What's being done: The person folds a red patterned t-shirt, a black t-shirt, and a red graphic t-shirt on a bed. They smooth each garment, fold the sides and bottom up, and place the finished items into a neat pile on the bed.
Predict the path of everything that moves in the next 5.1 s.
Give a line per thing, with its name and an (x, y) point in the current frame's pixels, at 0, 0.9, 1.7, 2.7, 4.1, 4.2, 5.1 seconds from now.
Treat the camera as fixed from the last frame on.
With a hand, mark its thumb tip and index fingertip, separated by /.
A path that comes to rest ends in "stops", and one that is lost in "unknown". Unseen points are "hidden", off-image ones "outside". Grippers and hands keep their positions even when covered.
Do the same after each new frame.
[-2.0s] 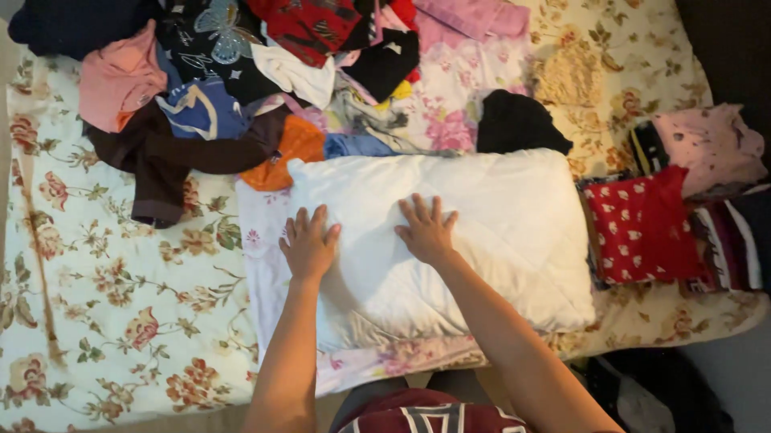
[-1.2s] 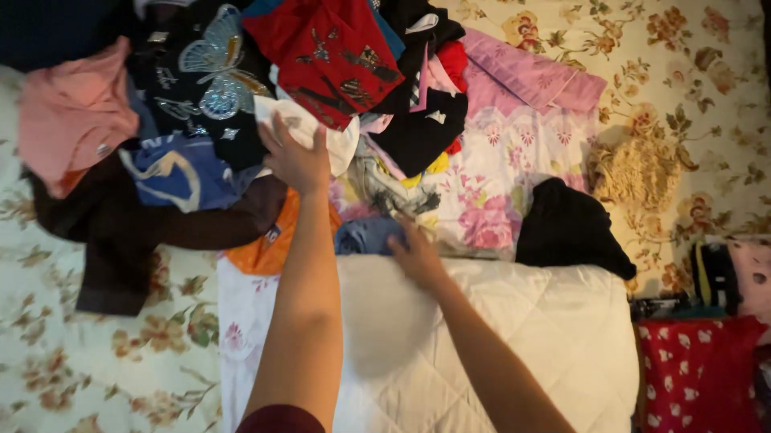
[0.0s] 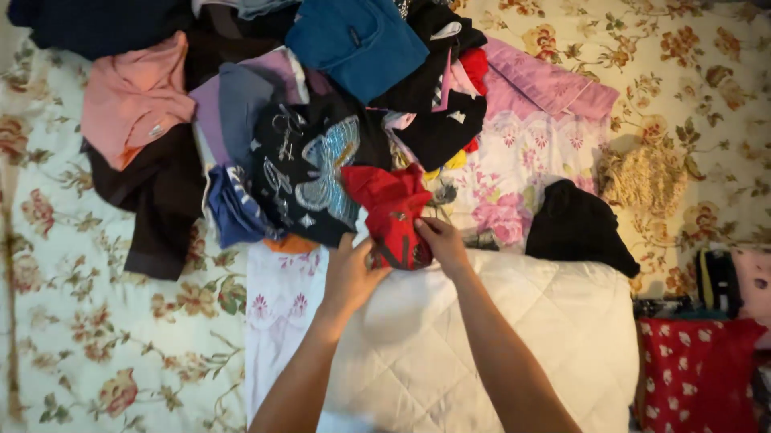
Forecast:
red graphic t-shirt: (392, 214) outside (445, 300) (513, 312) (441, 377) (437, 377) (435, 397)
white garment: (363, 225) outside stops
left hand: (390, 270)/(378, 250) outside (356, 394)/(357, 386) (389, 367)/(398, 333) (405, 423)/(400, 389) (358, 397)/(343, 371) (319, 394)/(308, 385)
right hand: (414, 222)/(415, 221) outside outside outside (525, 431)/(535, 404) (567, 423)/(586, 407) outside

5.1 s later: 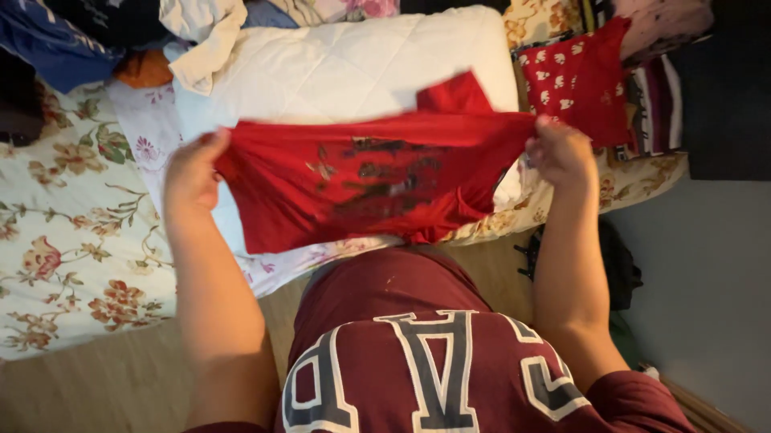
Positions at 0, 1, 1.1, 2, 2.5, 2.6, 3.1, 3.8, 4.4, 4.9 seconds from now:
red graphic t-shirt: (373, 174) (358, 116) (357, 117) (345, 122) (333, 127) (332, 127) (331, 123) (335, 133) (330, 138) (332, 142)
left hand: (228, 126)/(220, 133) (244, 197)/(236, 198) (249, 204)/(238, 199) (238, 182)/(227, 167) (235, 186)/(221, 200) (227, 189)/(213, 198) (251, 190)/(244, 165) (360, 155)/(352, 151) (378, 174)/(387, 172) (383, 179)/(379, 163)
right hand: (545, 119)/(551, 130) (503, 158)/(511, 146) (501, 158)/(508, 144) (462, 107)/(471, 113) (464, 163)/(475, 158) (470, 162)/(482, 154) (433, 124)/(448, 112) (461, 152)/(473, 139) (465, 162)/(462, 157) (458, 150)/(466, 136)

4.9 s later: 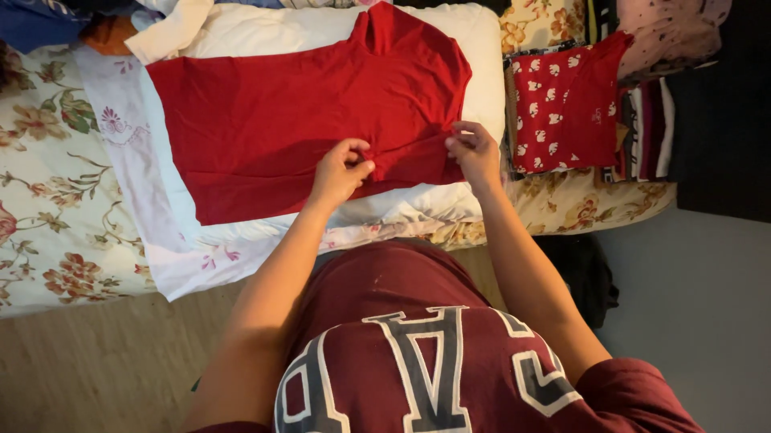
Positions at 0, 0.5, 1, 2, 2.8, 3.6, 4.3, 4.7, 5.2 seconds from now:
red graphic t-shirt: (319, 124) (314, 119) (317, 119) (317, 114) (327, 122) (348, 117) (354, 123) (354, 130) (355, 120)
left hand: (371, 167)/(367, 149) (408, 189)/(413, 184) (399, 187)/(420, 174) (429, 161)/(426, 146) (248, 188)/(241, 186) (291, 153)/(284, 149) (270, 85)/(264, 51) (250, 83)/(237, 60) (200, 95)/(199, 81)
right hand: (448, 141)/(457, 127) (471, 165)/(474, 165) (481, 188)/(482, 179) (479, 158)/(480, 157) (443, 154)/(454, 137) (409, 174)/(406, 148) (481, 40)/(484, 37) (474, 27)/(484, 36) (461, 26)/(469, 17)

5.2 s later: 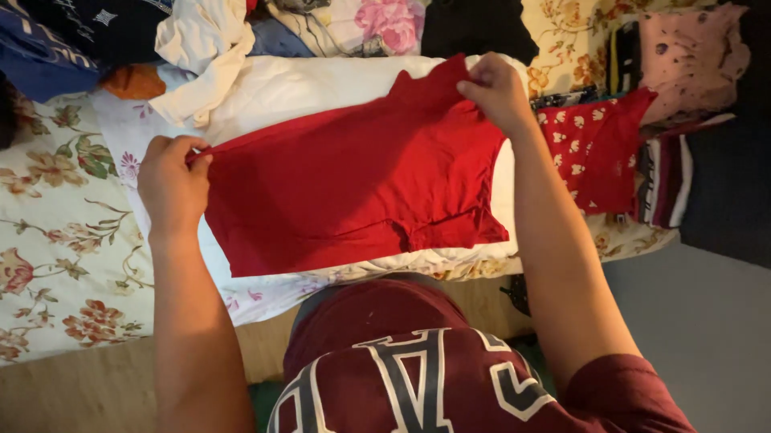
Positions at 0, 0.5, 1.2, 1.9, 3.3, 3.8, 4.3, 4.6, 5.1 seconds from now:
red graphic t-shirt: (358, 180) (361, 193) (368, 201) (352, 211) (340, 213) (345, 201) (365, 188) (378, 192) (389, 190)
left hand: (205, 160)/(205, 148) (232, 189)/(236, 182) (360, 184)/(361, 172) (403, 181)/(392, 165) (425, 210)/(433, 179) (221, 209)/(196, 216) (256, 200)/(234, 207) (264, 206)/(257, 196) (347, 216)/(336, 181)
right hand: (466, 89)/(474, 81) (473, 164)/(478, 149) (463, 193)/(464, 186) (457, 197)/(462, 178) (488, 135)/(495, 141) (385, 210)/(387, 177) (360, 209)/(351, 199) (342, 213)/(332, 207) (360, 197)/(372, 181)

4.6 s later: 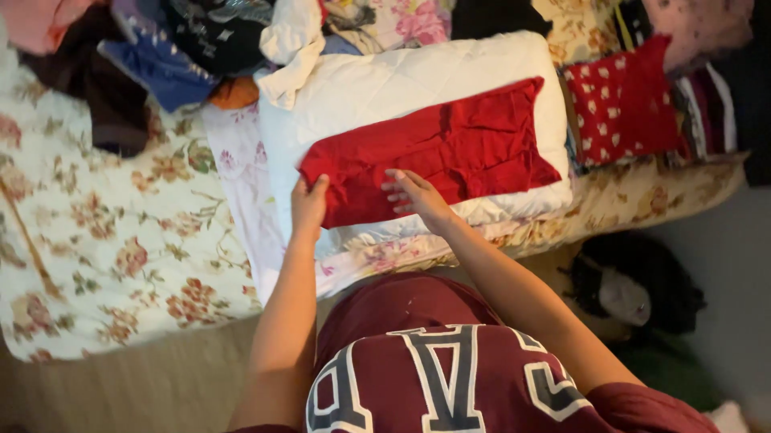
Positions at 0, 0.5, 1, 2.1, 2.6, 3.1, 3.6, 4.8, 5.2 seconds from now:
red graphic t-shirt: (428, 154) (438, 150) (427, 151) (429, 154) (441, 148) (434, 155) (445, 152) (411, 148) (415, 146)
left hand: (329, 175)/(321, 172) (403, 170)/(389, 145) (350, 134)/(340, 125) (334, 144)/(353, 139) (410, 122)/(409, 106) (443, 118)/(437, 108) (434, 114)/(423, 93) (432, 206)/(444, 179) (355, 98)/(351, 101)
right hand: (398, 171)/(388, 172) (411, 163)/(420, 152) (405, 174)/(413, 163) (355, 215)/(370, 179) (428, 189)/(428, 175) (463, 187)/(474, 186) (473, 189)/(494, 191) (487, 183)/(459, 186) (473, 149)/(493, 139)

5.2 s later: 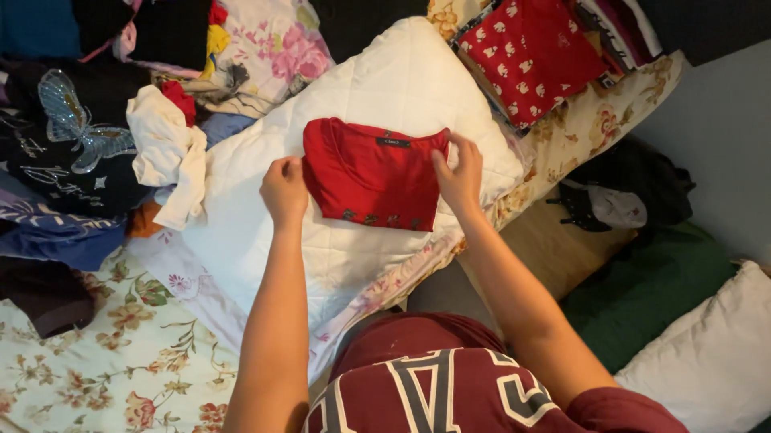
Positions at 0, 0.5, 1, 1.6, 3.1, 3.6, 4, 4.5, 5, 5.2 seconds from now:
red graphic t-shirt: (376, 176) (369, 175) (367, 175) (371, 175) (382, 180) (378, 178) (383, 167) (378, 166) (567, 45) outside
left hand: (298, 158)/(296, 160) (331, 136)/(325, 131) (278, 176)/(280, 168) (342, 208)/(334, 177) (339, 134)/(337, 140) (335, 142)/(325, 142) (341, 153)/(318, 146) (356, 156)/(343, 154) (535, 3)/outside outside
right hand: (433, 154)/(448, 135) (405, 161)/(399, 116) (364, 198)/(362, 188) (367, 198)/(370, 184) (434, 156)/(442, 158) (424, 173)/(436, 173) (417, 171)/(433, 173) (404, 177)/(408, 163) (604, 78)/(607, 55) (687, 29)/(692, 1)

